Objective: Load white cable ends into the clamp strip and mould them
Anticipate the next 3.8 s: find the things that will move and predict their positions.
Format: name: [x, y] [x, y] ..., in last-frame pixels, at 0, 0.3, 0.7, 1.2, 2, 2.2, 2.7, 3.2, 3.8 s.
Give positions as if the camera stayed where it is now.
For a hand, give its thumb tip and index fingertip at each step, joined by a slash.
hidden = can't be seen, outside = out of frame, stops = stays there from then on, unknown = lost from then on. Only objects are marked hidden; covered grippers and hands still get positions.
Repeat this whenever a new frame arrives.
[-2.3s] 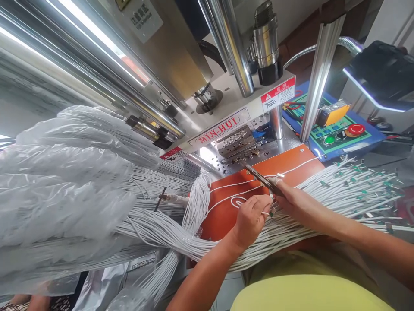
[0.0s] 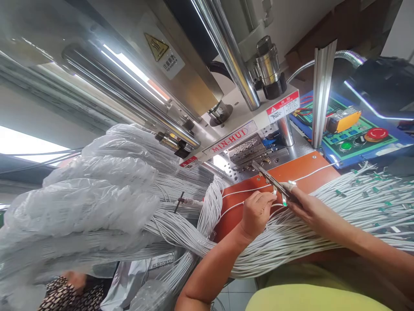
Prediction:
metal clamp strip: [272, 181] [273, 180] [276, 183] [300, 180] [307, 180] [310, 177] [311, 179] [302, 180] [295, 180]
white cable with green tip: [272, 206] [273, 205] [274, 212] [287, 205] [291, 200] [293, 200] [293, 204] [286, 208] [280, 208]
white cable with green tip: [239, 204] [240, 203] [239, 203] [278, 196] [284, 205] [287, 203] [282, 200] [277, 201] [274, 201]
white cable with green tip: [243, 191] [243, 191] [243, 191] [260, 187] [250, 170] [255, 169] [248, 170] stops
white cable with green tip: [310, 174] [310, 174] [310, 174] [310, 174] [310, 174] [310, 174] [279, 175] [261, 186] [266, 189]
left hand: [273, 199]/[278, 200] [272, 199]/[279, 199] [276, 197]/[279, 197] [276, 189]/[275, 189] [257, 176]/[260, 177] [287, 175]/[288, 175] [308, 171]/[310, 173] [282, 187]/[278, 183] [286, 190]/[285, 192]
right hand: [287, 203]/[278, 192] [288, 203]/[281, 196] [290, 202]/[280, 193] [317, 210]/[310, 202] [323, 212]/[315, 194] [325, 212]/[318, 189] [326, 208]/[317, 186] [316, 209]/[310, 198] [311, 205]/[302, 187]

